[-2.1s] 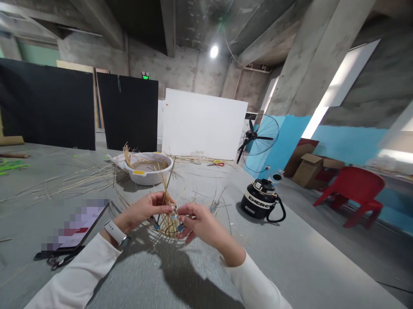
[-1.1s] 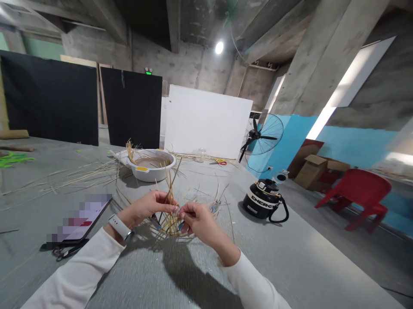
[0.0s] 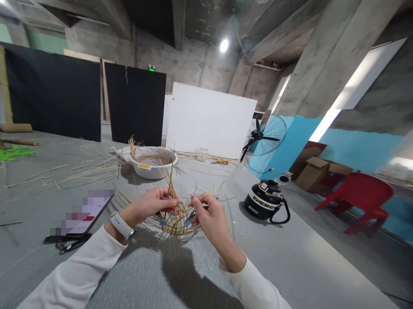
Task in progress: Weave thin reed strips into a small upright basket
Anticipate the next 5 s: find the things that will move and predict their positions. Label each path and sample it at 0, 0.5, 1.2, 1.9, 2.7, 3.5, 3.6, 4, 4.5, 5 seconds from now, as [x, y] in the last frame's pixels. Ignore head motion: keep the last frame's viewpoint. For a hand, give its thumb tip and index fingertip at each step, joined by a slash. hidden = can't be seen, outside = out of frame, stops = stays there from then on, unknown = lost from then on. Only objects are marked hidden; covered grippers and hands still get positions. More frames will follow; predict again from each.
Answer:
partly woven reed basket: [176, 219] [177, 220] [176, 227] [176, 226] [178, 225] [178, 226] [178, 226] [176, 228] [176, 229] [180, 223]
left hand: [182, 200]/[181, 203] [181, 201]/[179, 205] [184, 209]/[183, 213] [183, 208]/[175, 208] [176, 214]/[177, 212] [178, 210]/[178, 206] [178, 211]/[177, 208] [178, 216]/[177, 210] [179, 216]/[177, 207] [184, 202]/[177, 201]
right hand: [192, 196]/[192, 206] [198, 192]/[200, 197] [182, 215]/[180, 217] [184, 215]/[185, 220] [184, 214]/[185, 219] [185, 213]/[185, 218] [185, 213]/[185, 218] [183, 217]/[184, 221] [182, 216]/[184, 221] [188, 205]/[189, 210]

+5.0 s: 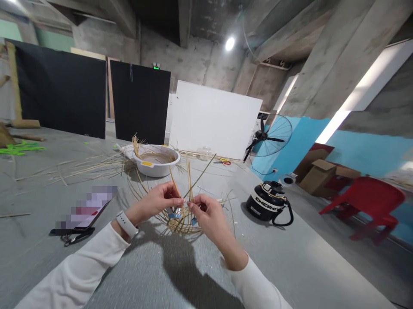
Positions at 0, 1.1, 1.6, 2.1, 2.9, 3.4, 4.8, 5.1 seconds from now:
partly woven reed basket: [181, 221] [183, 212] [191, 196] [186, 204] [183, 238] [175, 237] stops
left hand: [185, 201]/[179, 199] [185, 195]/[179, 197] [187, 198]/[179, 205] [189, 200]/[183, 203] [186, 221]/[185, 216] [184, 217]/[179, 226] [174, 213]/[177, 211] [176, 220]/[179, 220]

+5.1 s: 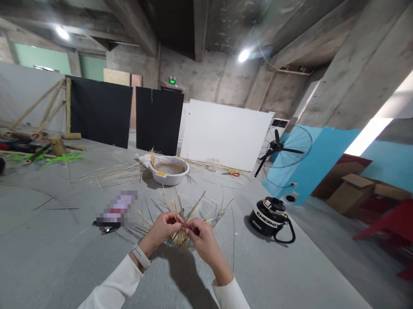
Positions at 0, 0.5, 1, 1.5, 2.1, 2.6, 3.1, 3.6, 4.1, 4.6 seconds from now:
left hand: [181, 223]/[183, 223] [185, 220]/[182, 227] [187, 221]/[185, 225] [184, 220]/[184, 221] [184, 218]/[184, 216] [183, 220]/[183, 217] [180, 220]/[181, 217] [179, 220]/[180, 215] [178, 223]/[178, 218] [179, 221]/[182, 212]
right hand: [186, 228]/[185, 231] [187, 227]/[189, 230] [185, 229]/[188, 230] [184, 224]/[184, 228] [190, 222]/[187, 224] [192, 223]/[187, 220] [191, 224]/[186, 222] stops

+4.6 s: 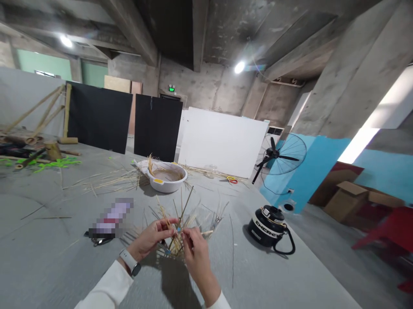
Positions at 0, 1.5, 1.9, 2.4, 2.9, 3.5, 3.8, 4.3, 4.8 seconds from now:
partly woven reed basket: [175, 245] [176, 242] [175, 244] [179, 249] [179, 250] [177, 248] [179, 249] [179, 256] [177, 251]
left hand: [175, 232]/[179, 223] [179, 226]/[179, 223] [180, 230]/[181, 231] [183, 234]/[181, 238] [181, 231]/[179, 235] [178, 227]/[177, 230] [180, 228]/[179, 232] [182, 233]/[181, 237] [185, 237]/[182, 241]
right hand: [185, 236]/[180, 234] [185, 232]/[179, 232] [183, 233]/[178, 238] [187, 227]/[185, 235] [191, 226]/[187, 234] [192, 225]/[187, 232] [202, 222]/[199, 225] [181, 248]/[180, 244] [177, 247]/[177, 251]

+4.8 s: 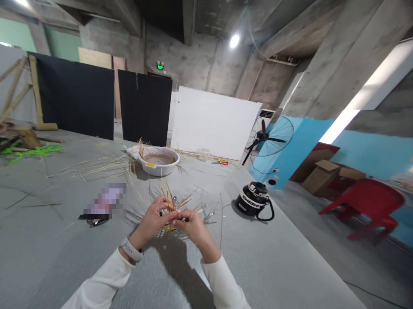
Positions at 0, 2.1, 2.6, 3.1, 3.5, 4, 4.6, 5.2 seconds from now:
partly woven reed basket: [171, 223] [169, 218] [172, 217] [172, 221] [174, 222] [177, 219] [179, 216] [173, 216]
metal clip with blue handles: hidden hidden hidden hidden hidden [167, 211] [179, 253] [179, 253]
right hand: [171, 220]/[171, 224] [171, 217]/[173, 223] [176, 216]/[179, 223] [177, 217]/[180, 223] [177, 218]/[180, 225] [182, 210]/[185, 219] [182, 211]/[186, 221] [178, 215]/[176, 214]

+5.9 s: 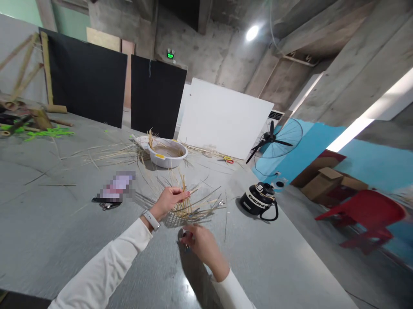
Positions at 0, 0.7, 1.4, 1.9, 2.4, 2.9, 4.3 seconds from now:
partly woven reed basket: [183, 210] [181, 208] [182, 208] [182, 208] [182, 208] [183, 207] [194, 192]
metal clip with blue handles: [185, 237] [192, 236] [195, 199] [192, 201] [189, 204] [191, 196] hidden
left hand: [192, 192]/[189, 199] [190, 191]/[186, 199] [191, 195]/[186, 202] [191, 194]/[186, 202] [192, 194]/[185, 202] [189, 187]/[184, 198] [176, 195]/[170, 179]
right hand: [185, 238]/[183, 235] [190, 236]/[189, 227] [201, 199]/[202, 197] [195, 199]/[198, 198] [191, 202]/[190, 197] [184, 212]/[183, 204] [205, 198]/[204, 199]

